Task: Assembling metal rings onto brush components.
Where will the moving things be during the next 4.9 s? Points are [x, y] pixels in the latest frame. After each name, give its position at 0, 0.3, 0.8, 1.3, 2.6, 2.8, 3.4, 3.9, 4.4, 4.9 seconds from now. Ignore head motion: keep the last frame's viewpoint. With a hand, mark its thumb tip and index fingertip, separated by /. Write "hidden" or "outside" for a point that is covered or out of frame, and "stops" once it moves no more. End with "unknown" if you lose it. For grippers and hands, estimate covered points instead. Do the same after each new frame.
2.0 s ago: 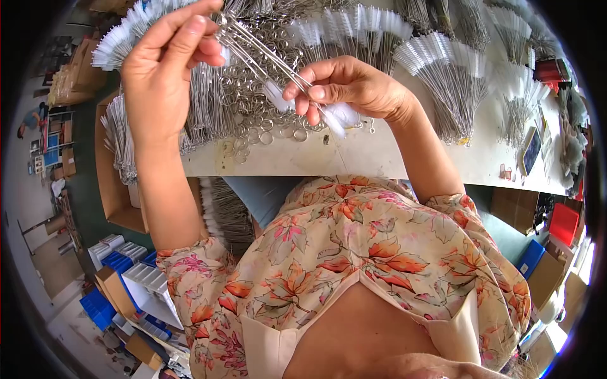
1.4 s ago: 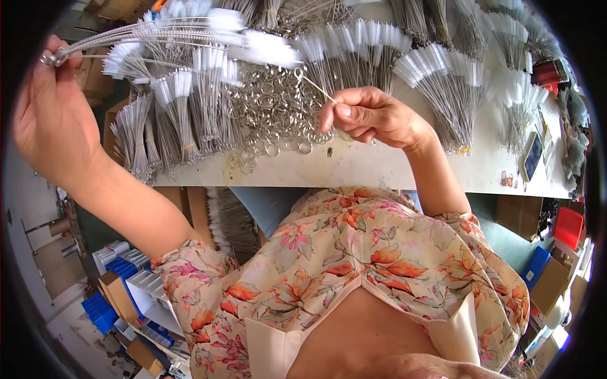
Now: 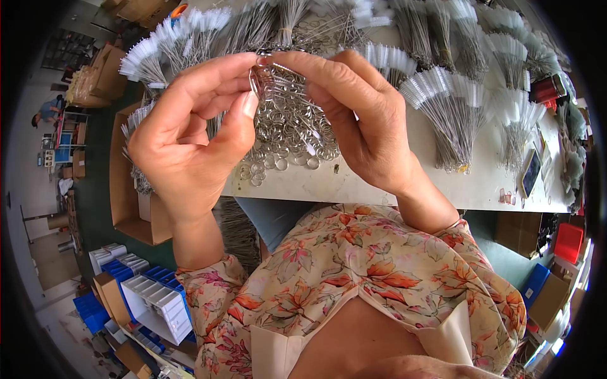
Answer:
set of white-bristled wire brushes on a ring: [289, 102] [290, 102] [293, 116] [298, 118] [161, 181] [162, 257] [237, 258] hidden hidden hidden
left hand: [248, 97]/[242, 58] [252, 93]/[248, 54] [251, 80]/[250, 38] [278, 83]/[288, 77] [166, 184]/[170, 171] [193, 216]/[191, 207] [266, 256]/[263, 254] [217, 220]/[217, 219] [188, 39]/[188, 37] [199, 42]/[196, 44]
right hand: [320, 90]/[286, 57] [317, 98]/[288, 62] [303, 108]/[285, 85] [308, 89]/[306, 76] [165, 135]/[179, 147] [211, 199]/[217, 197] [274, 190]/[270, 190] [272, 195]/[268, 195] [351, 88]/[350, 85] [363, 3]/[364, 2]

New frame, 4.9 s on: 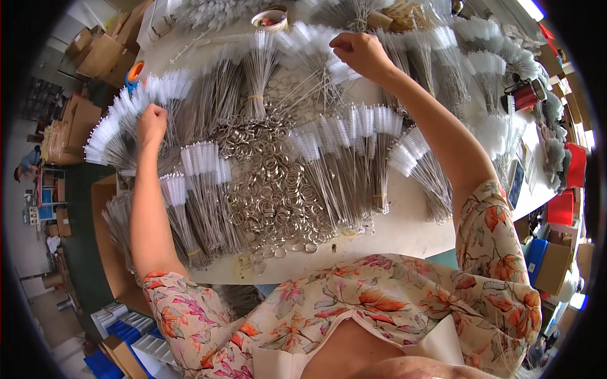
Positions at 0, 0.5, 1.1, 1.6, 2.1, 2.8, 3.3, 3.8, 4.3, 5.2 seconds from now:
bunch of white-bristled wire brushes: hidden [180, 55] [203, 73] [180, 62] [183, 85] [247, 147] [339, 250] [322, 259] [437, 218] [361, 243]
left hand: [163, 110]/[160, 113] [185, 70]/[185, 77] [205, 90]/[200, 93] [187, 82]/[186, 82] [172, 118]/[183, 109] [276, 179]/[284, 159] [338, 224]/[341, 221] [344, 302]/[328, 235] [334, 175]/[325, 171] [298, 240]/[301, 223]
right hand: [335, 49]/[335, 46] [310, 33]/[312, 29] [395, 48]/[399, 45] [394, 52]/[396, 46] [456, 22]/[452, 22] [434, 21]/[414, 34] [347, 182]/[332, 190] [327, 261]/[321, 257] [387, 229]/[389, 228] [319, 255]/[319, 252]

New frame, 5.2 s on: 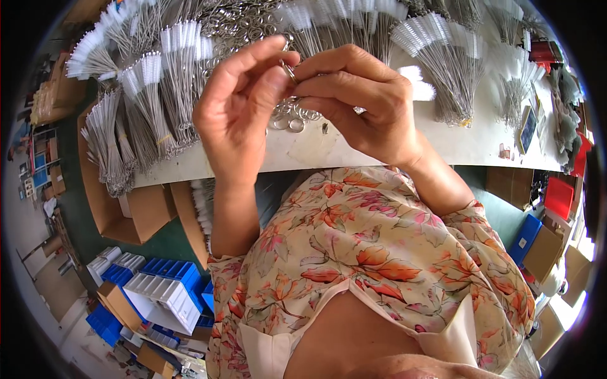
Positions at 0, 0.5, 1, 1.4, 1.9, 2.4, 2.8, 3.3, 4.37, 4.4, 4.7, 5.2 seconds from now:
bunch of white-bristled wire brushes: [365, 83] [294, 65] [276, 97] [308, 112] [263, 115] [266, 138] [261, 135] [267, 124] [279, 138] [280, 138] [314, 139] [357, 128]
metal split ring: [288, 70] [256, 93] [249, 101] [239, 110] [237, 115] [233, 133] [235, 129] [235, 127] [246, 130] [247, 130] [256, 134] [290, 137]
left hand: [273, 65]/[278, 45] [256, 106]/[239, 73] [250, 113]/[239, 82] [241, 120]/[225, 92] [237, 128]/[222, 100] [224, 140]/[228, 110] [224, 135]/[232, 110] [228, 134]/[230, 109] [237, 142]/[236, 131] [238, 144]/[238, 133] [248, 146]/[249, 137] [232, 132]/[228, 119]
right hand: [303, 102]/[303, 88] [286, 69]/[277, 76] [261, 99]/[256, 100] [269, 89]/[260, 98] [254, 121]/[246, 117] [254, 136]/[251, 141] [260, 147]/[256, 143] [250, 145]/[249, 132] [263, 130]/[260, 125] [263, 132]/[260, 127] [269, 131]/[265, 128] [323, 138]/[302, 131]

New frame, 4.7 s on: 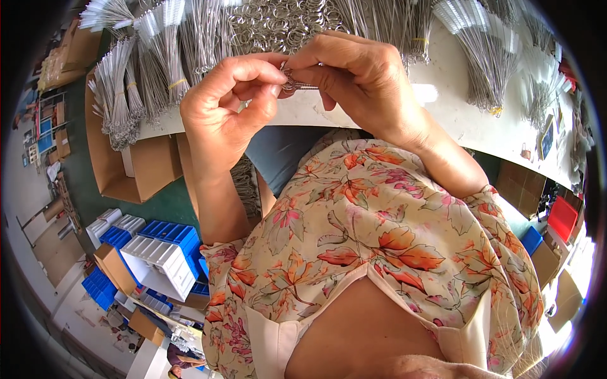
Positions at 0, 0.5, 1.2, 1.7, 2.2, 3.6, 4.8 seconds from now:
bunch of white-bristled wire brushes: [351, 89] [388, 93] [400, 100] stops
metal split ring: [285, 73] [317, 91] [318, 99] [318, 99] [318, 99] [318, 99] hidden
left hand: [275, 86]/[278, 75] [253, 78]/[249, 66] [134, 81]/[137, 84] [123, 74]/[124, 77] [184, 15]/[177, 21] [183, 7]/[205, 4] [454, 26]/[460, 9]
right hand: [302, 70]/[298, 66] [352, 97]/[331, 86] [415, 16]/[415, 12] outside [510, 38]/[502, 28] unknown

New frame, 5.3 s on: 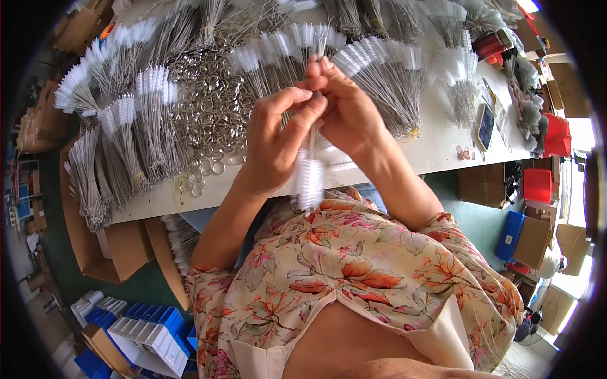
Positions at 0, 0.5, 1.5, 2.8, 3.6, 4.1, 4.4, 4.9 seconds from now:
bunch of white-bristled wire brushes: [332, 159] [332, 159] [324, 160] [263, 144] [252, 117] [173, 120] [97, 207] [146, 263]
metal split ring: hidden hidden [251, 162] [249, 104] [232, 79] [138, 80] [109, 180] [109, 258]
bunch of white-bristled wire brushes: [311, 142] [294, 131] [318, 152] hidden hidden hidden hidden hidden
left hand: [314, 115]/[321, 100] [301, 184]/[289, 63] [241, 165]/[245, 153] [233, 107]/[242, 69] [222, 81]/[238, 79] [125, 77]/[141, 67] [38, 194]/[46, 184] [94, 245]/[101, 238]
right hand: [329, 59]/[312, 61] [296, 132]/[291, 136] [276, 172]/[274, 170] [266, 119]/[263, 112] [254, 88]/[253, 93] [182, 97]/[183, 82] [209, 144]/[210, 138] [152, 239]/[139, 216]

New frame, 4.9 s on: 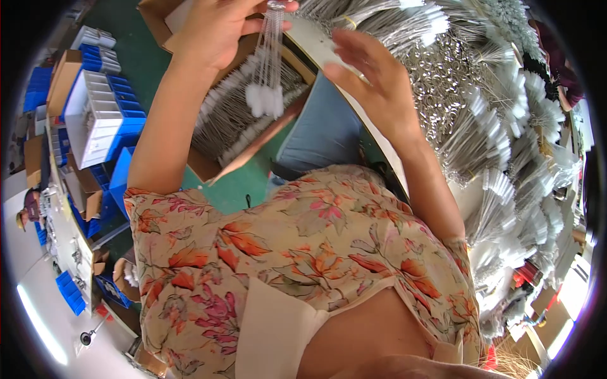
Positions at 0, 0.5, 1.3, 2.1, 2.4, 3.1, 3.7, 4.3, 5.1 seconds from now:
bunch of white-bristled wire brushes: [268, 62] [318, 87] [320, 91] [276, 86] hidden hidden hidden hidden hidden
metal split ring: [276, 5] [350, 39] [349, 61] hidden hidden hidden hidden hidden hidden
few white-bristled wire brushes: hidden hidden hidden hidden hidden hidden [457, 8] outside [464, 38]
few white-bristled wire brushes: hidden hidden hidden hidden hidden [520, 117] [557, 127] [551, 209] [551, 141]
left hand: outside [296, 64]/[302, 61] [305, 100]/[306, 93] [277, 95]/[282, 87] [251, 8]/[246, 2] outside [443, 7]/[439, 2] [492, 1]/outside [458, 45]/[456, 57]
right hand: [330, 65]/[339, 38] [346, 37]/[325, 40] [329, 64]/[318, 70] [359, 132]/[350, 127] [395, 126]/[388, 120] [522, 116]/[520, 113] [566, 130]/[561, 122] [554, 209]/[550, 210] [551, 147]/[548, 151]

